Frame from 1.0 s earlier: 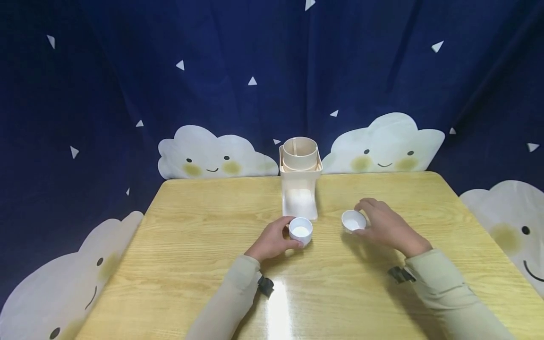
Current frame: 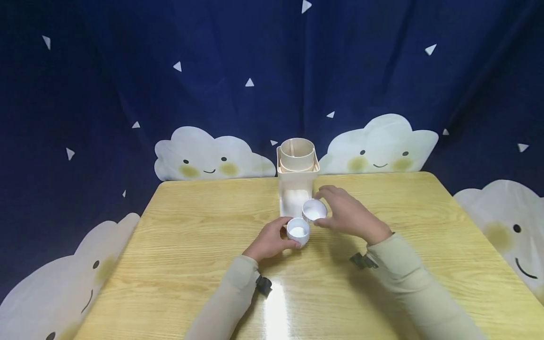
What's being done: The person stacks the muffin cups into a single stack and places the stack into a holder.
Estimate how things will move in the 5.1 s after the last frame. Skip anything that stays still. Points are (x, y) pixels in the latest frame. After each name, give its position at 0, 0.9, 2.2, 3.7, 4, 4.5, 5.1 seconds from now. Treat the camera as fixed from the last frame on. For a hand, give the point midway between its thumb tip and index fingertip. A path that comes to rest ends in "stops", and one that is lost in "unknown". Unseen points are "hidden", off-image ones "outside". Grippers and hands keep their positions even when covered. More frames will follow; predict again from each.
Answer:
stack of white muffin cups: (298, 231) (297, 238) (298, 234) (280, 228) (278, 226) (273, 221) (257, 179)
white muffin cup: (314, 212) (299, 222) (298, 228) hidden hidden hidden hidden
left hand: (302, 233) (302, 233) (303, 234) (286, 231) (284, 229) (277, 223) (263, 180)
right hand: (319, 212) (304, 223) (307, 214) (300, 213) stops

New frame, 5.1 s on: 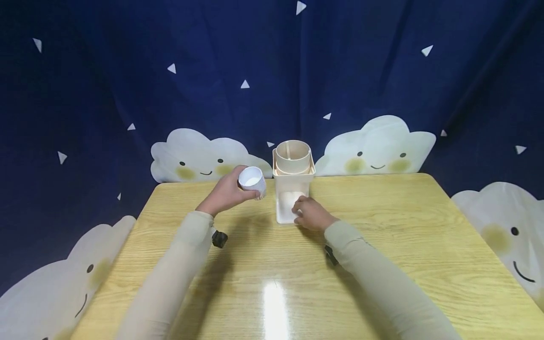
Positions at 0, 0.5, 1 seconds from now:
stack of white muffin cups: (252, 181) (254, 145) (267, 128)
left hand: (258, 183) (259, 143) (271, 127)

